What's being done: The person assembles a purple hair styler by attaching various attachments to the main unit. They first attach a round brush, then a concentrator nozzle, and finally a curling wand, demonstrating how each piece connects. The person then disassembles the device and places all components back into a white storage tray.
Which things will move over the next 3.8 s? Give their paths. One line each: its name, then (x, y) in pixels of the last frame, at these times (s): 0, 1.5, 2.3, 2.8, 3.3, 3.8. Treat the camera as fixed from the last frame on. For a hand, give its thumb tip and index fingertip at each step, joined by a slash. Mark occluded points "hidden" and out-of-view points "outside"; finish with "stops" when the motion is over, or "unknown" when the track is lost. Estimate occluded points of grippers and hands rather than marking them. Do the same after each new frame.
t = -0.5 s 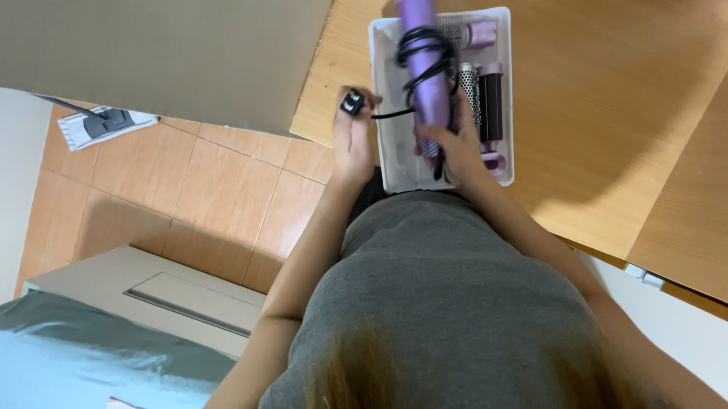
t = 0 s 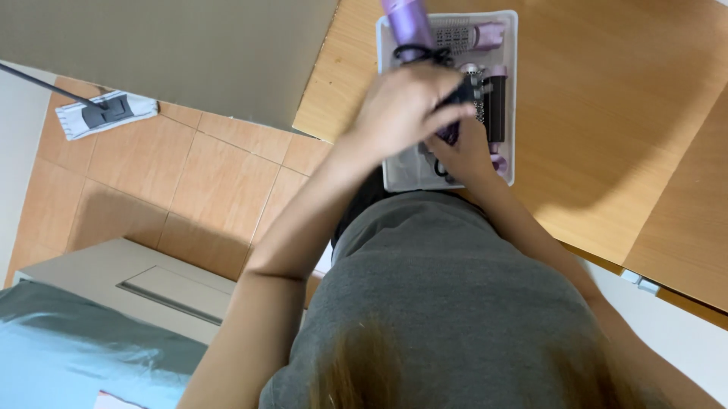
purple hair styler with wrapped black cord: (424, 66) (418, 84) (419, 89) (404, 91) (396, 98) (401, 92)
left hand: (472, 109)/(449, 101) (420, 50)/(389, 26) (422, 56)/(397, 15) (409, 85)/(406, 38) (413, 96)/(404, 61) (414, 130)/(401, 81)
right hand: (429, 138)/(438, 119) (427, 127)/(425, 128) (422, 133)/(440, 138) (414, 133)/(428, 107) (417, 132)/(424, 111) (459, 110)/(464, 106)

